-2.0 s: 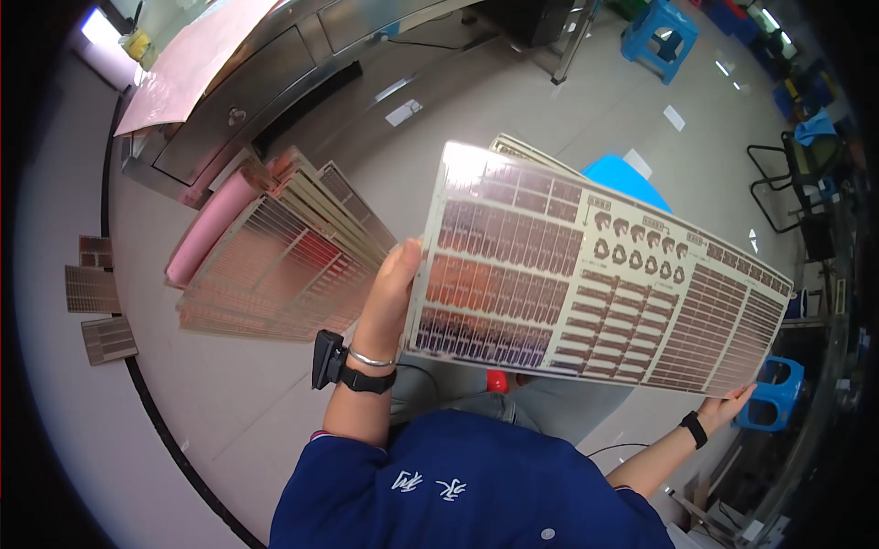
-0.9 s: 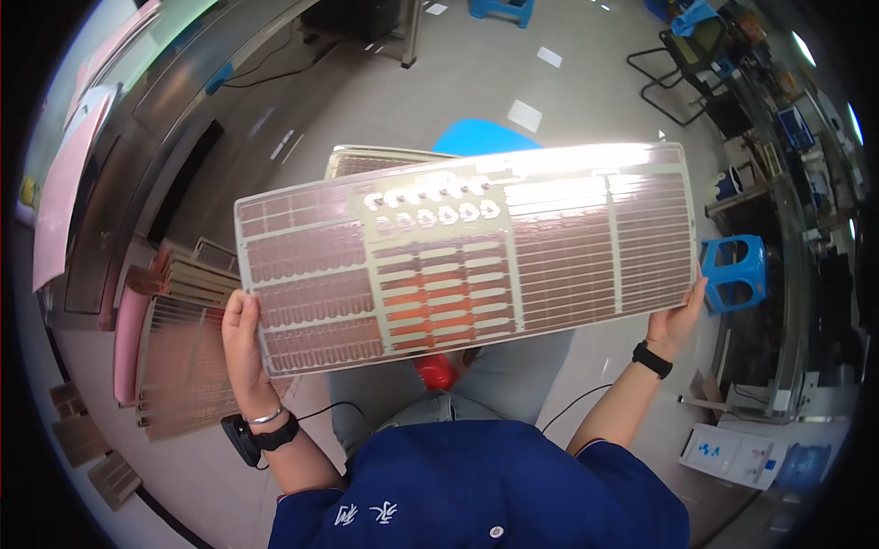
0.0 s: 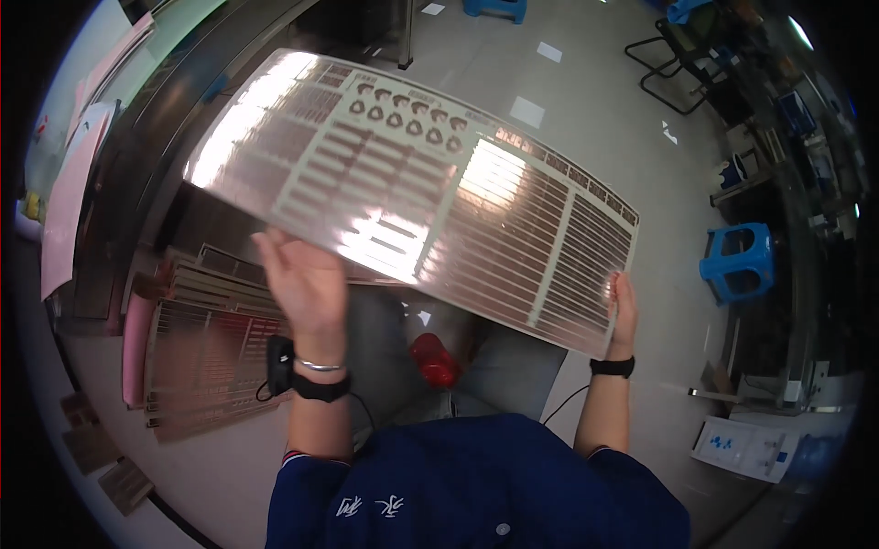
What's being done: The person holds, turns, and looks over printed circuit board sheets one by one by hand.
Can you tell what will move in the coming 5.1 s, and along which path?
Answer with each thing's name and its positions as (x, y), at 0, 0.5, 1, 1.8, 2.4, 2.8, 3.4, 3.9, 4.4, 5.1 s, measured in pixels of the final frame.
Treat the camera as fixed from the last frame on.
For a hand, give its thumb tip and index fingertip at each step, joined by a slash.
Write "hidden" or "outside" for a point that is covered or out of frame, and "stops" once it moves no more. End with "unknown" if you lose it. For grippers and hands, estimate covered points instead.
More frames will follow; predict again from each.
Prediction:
copper-patterned circuit board sheet: (433, 199) (434, 203) (480, 221) (506, 241) (493, 259) (482, 255) (477, 255) (499, 248) (500, 254) (496, 285)
left hand: (254, 234)/(279, 192) (369, 232)/(365, 193) (386, 235)/(399, 203) (323, 287)/(332, 269) (302, 277)/(310, 265) (283, 280)/(290, 267) (274, 281)/(281, 268) (257, 286)/(266, 273) (252, 288)/(260, 274) (285, 301)/(274, 293)
right hand: (624, 277)/(608, 273) (607, 281)/(587, 262) (581, 263)/(560, 243) (666, 264)/(658, 245) (687, 282)/(685, 263) (693, 283)/(687, 270) (703, 283)/(692, 273) (700, 279)/(680, 253) (693, 277)/(668, 253) (707, 271)/(697, 253)

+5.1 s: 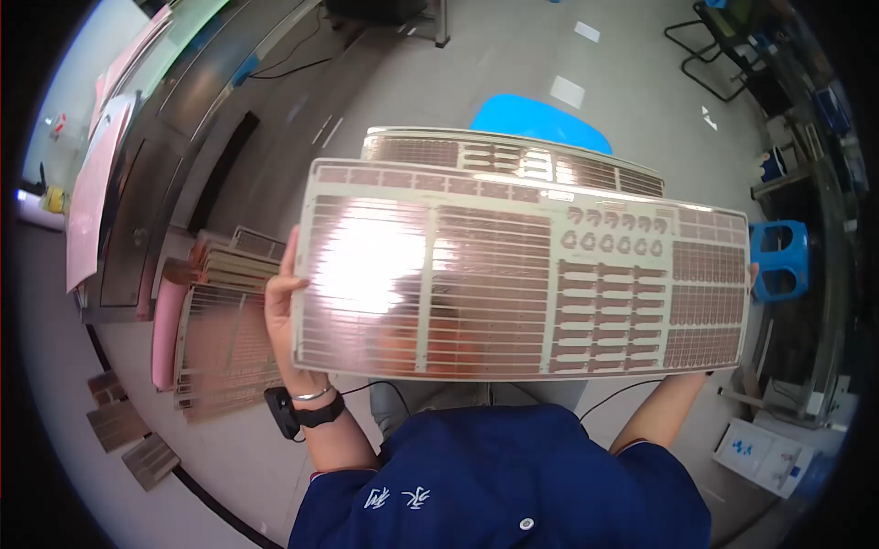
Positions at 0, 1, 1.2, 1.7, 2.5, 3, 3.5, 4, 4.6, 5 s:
copper-patterned circuit board sheet: (533, 274) (548, 275) (549, 280) (561, 281) (490, 189) (528, 218) (576, 182) (601, 245) (601, 248) (580, 245)
left hand: (316, 287)/(304, 279) (308, 285)/(307, 264) (301, 281)/(310, 264) (296, 275)/(301, 247) (454, 271)/(454, 227) (451, 246)/(465, 216) (422, 288)/(452, 251) (456, 308)/(469, 265) (465, 311)/(476, 270) (391, 279)/(427, 258)
right hand: (745, 270)/(737, 251) (741, 258)/(722, 233) (748, 261)/(728, 235) (762, 282)/(745, 253) (628, 315)/(612, 284) (640, 228)/(611, 205) (634, 254)/(632, 218) (719, 260)/(710, 239) (717, 266)/(709, 244) (744, 275)/(740, 256)

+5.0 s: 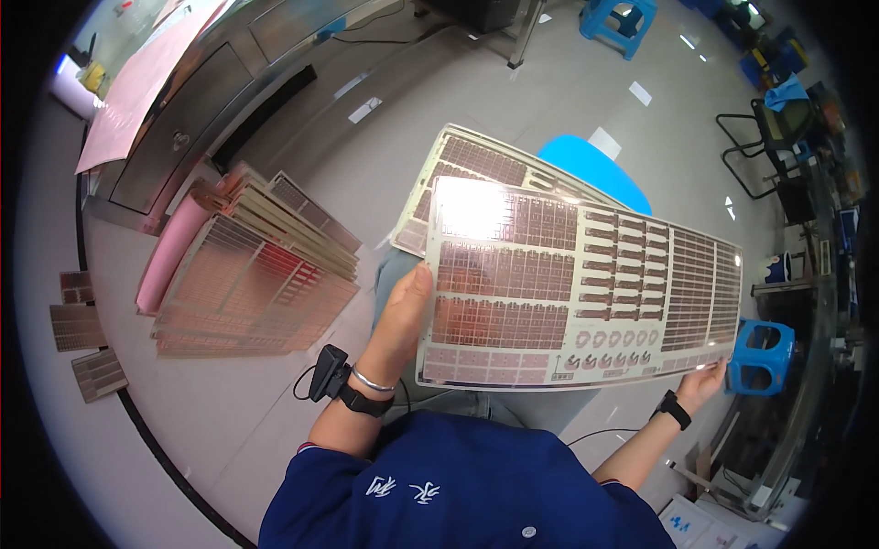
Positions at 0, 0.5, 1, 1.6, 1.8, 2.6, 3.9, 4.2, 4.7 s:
copper-patterned circuit board sheet: (588, 288) (580, 290) (553, 286) (548, 273) (546, 275) (543, 276) (547, 305) (551, 301) (543, 294)
left hand: (425, 267)/(458, 258) (416, 263)/(449, 261) (349, 246)/(366, 245) (315, 242)/(331, 235) (313, 241)/(329, 232) (298, 239)/(316, 230) (332, 240)/(349, 215) (360, 259)/(353, 222) (347, 262)/(347, 225)
right hand: (723, 356)/(724, 338) (720, 365)/(719, 349) (729, 363)/(723, 343) (729, 356)/(724, 330) (726, 356)/(721, 330) (731, 352)/(716, 324) (719, 349)/(714, 326) (723, 323)/(717, 302) (706, 334)/(695, 308)

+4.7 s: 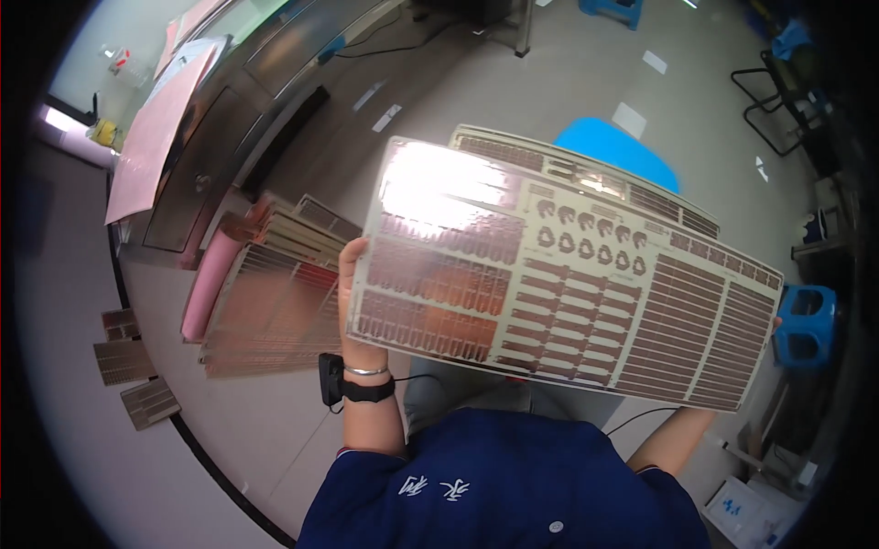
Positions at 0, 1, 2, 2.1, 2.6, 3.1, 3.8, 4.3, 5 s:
copper-patterned circuit board sheet: (570, 281) (565, 287) (476, 334) (457, 335) (323, 286) stops
copper-patterned circuit board sheet: (584, 178) (584, 178) (584, 178) (584, 178) (584, 178) (633, 203) (640, 199) (633, 215) (633, 230)
left hand: (369, 271)/(366, 237) (409, 299)/(422, 275) (402, 338)/(399, 319) (396, 345)/(394, 327) (379, 302)/(386, 289) (471, 201)/(471, 188) (515, 195)/(507, 168) (445, 209)/(442, 184) (396, 217)/(400, 196)
right hand: (744, 310)/(731, 282) (748, 303)/(754, 290) (579, 296)/(569, 292) (529, 326)/(516, 321) (593, 289)/(579, 262) (734, 281)/(738, 270) (743, 275)/(751, 263) (773, 275)/(767, 265) (787, 267)/(777, 254)

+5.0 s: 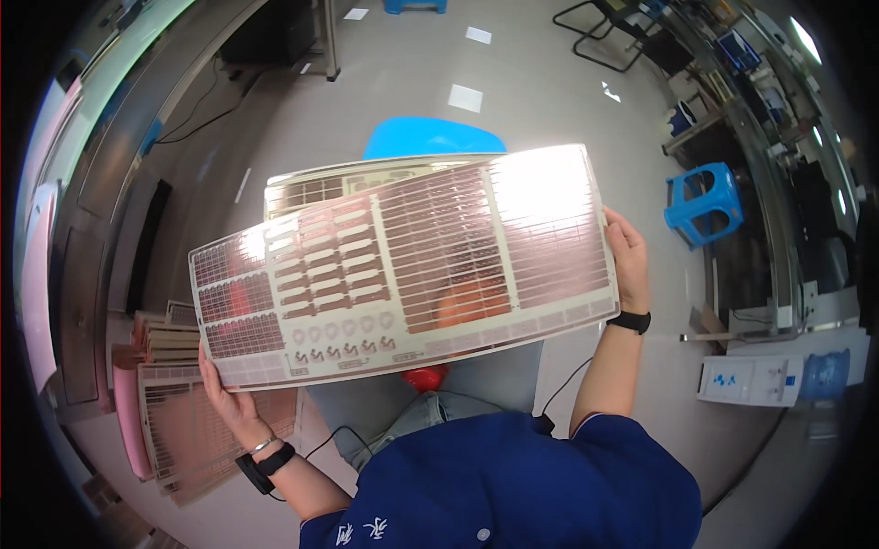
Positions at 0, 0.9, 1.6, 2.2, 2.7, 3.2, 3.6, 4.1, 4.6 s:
copper-patterned circuit board sheet: (405, 268) (421, 332) (369, 276) (342, 230) (388, 237) (429, 203) (439, 239) (430, 259) (422, 260)
left hand: (204, 361)/(202, 338) (195, 369)/(190, 343) (223, 310)/(236, 282) (302, 294)/(294, 264) (320, 301)/(320, 265) (308, 321)/(328, 286) (286, 320)/(294, 295) (256, 338)/(267, 315) (245, 351)/(249, 329)
right hand: (611, 222)/(596, 208) (657, 237)/(650, 222) (573, 241)/(556, 242) (523, 276)/(498, 285) (523, 241)/(482, 239) (513, 236)/(503, 210) (640, 220)/(627, 198) (666, 233)/(655, 222) (672, 233)/(660, 229)

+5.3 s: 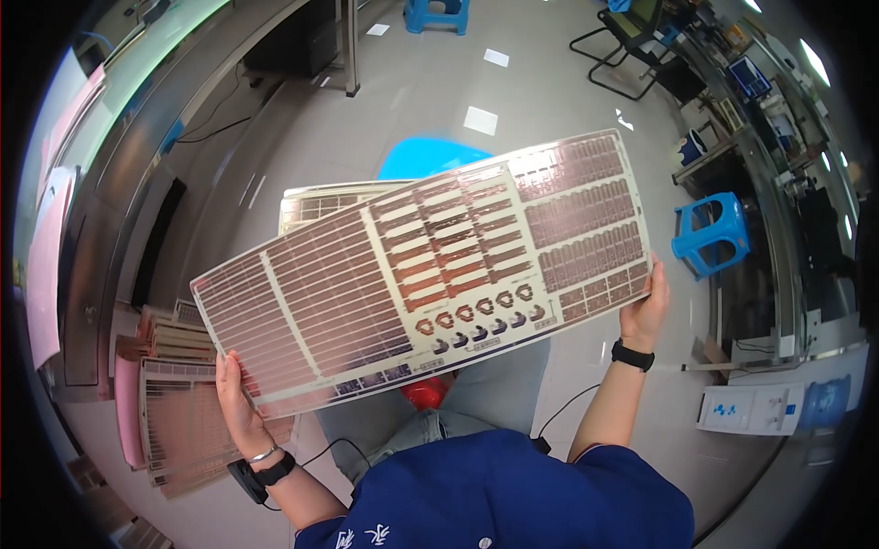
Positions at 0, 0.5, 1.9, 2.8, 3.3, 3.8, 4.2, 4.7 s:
copper-patterned circuit board sheet: (433, 272) (452, 269) (459, 280) (444, 325) (428, 313) (428, 307) (444, 306) (455, 306)
left hand: (229, 360)/(234, 347) (224, 358)/(233, 343) (210, 363)/(219, 348) (253, 356)/(235, 337) (245, 352)/(249, 329) (253, 351)/(253, 326) (244, 359)/(242, 338) (211, 366)/(212, 338)
right hand: (664, 268)/(646, 248) (668, 266)/(640, 242) (661, 280)/(645, 256) (666, 264)/(637, 243) (644, 252)/(604, 231) (649, 256)/(610, 234) unknown

